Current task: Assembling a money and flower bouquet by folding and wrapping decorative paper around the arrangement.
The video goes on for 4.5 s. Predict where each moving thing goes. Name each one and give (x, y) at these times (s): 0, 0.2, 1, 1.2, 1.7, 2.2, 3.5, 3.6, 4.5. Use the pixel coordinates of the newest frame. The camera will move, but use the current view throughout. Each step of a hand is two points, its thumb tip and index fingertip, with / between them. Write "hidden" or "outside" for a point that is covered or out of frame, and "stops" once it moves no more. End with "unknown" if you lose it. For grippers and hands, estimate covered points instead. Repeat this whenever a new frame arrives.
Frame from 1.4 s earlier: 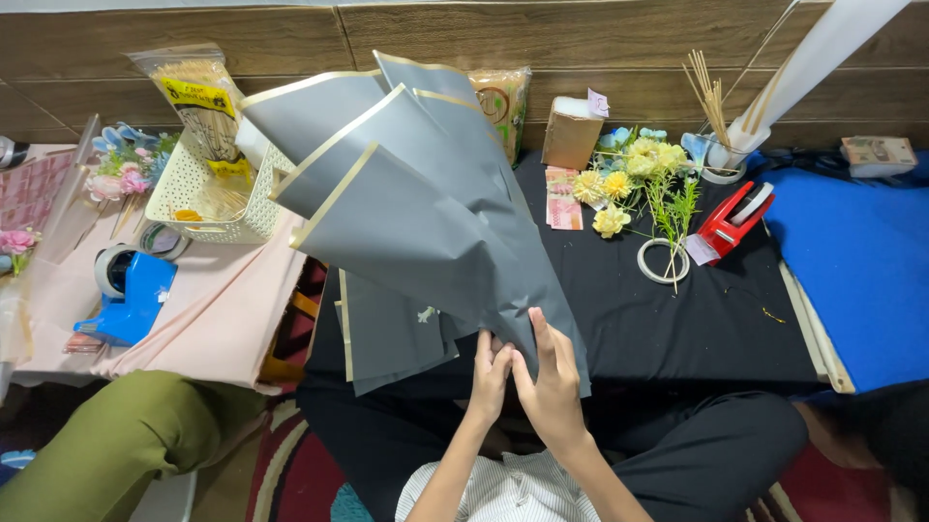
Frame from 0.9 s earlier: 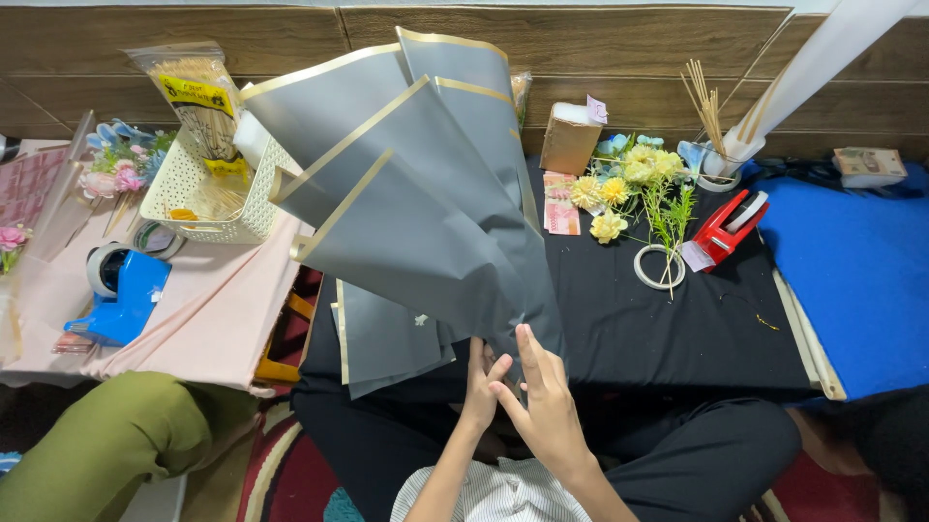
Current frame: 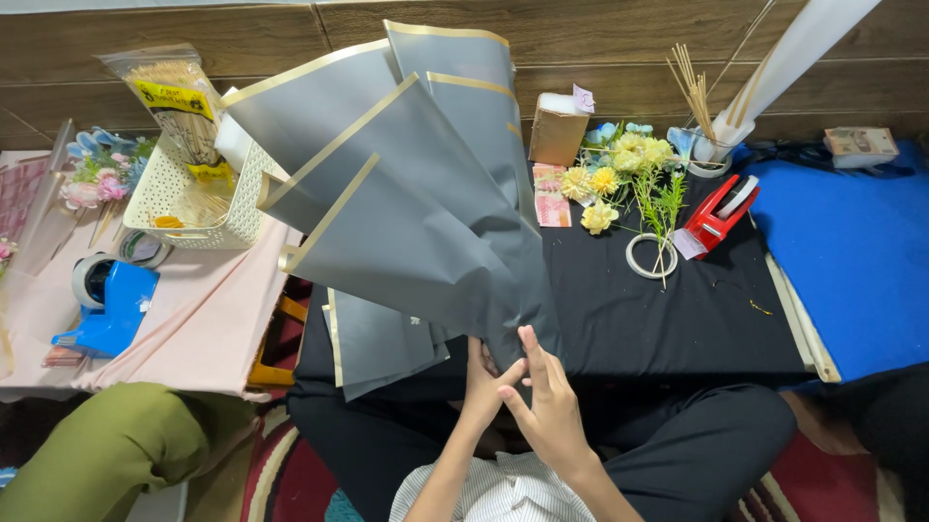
bouquet wrapped in gray gold-edged paper: (417, 200) (418, 195) (431, 183) (439, 195) (444, 196) (446, 197) (454, 199) (454, 199) (441, 188)
left hand: (527, 359)/(497, 321) (523, 359)/(494, 323) (525, 353)/(508, 327) (527, 351)/(509, 324) (529, 350)/(512, 328) (535, 348)/(517, 327) (522, 344)/(509, 319) (520, 345)/(506, 316) (520, 345)/(501, 310)
right hand: (501, 387)/(528, 329) (565, 368)/(580, 308) (728, 224)/(720, 226) (717, 221)/(721, 222) (719, 211)/(726, 218) (708, 217)/(714, 218) (617, 271)/(614, 258) (578, 299)/(584, 247) (517, 318)/(516, 246)

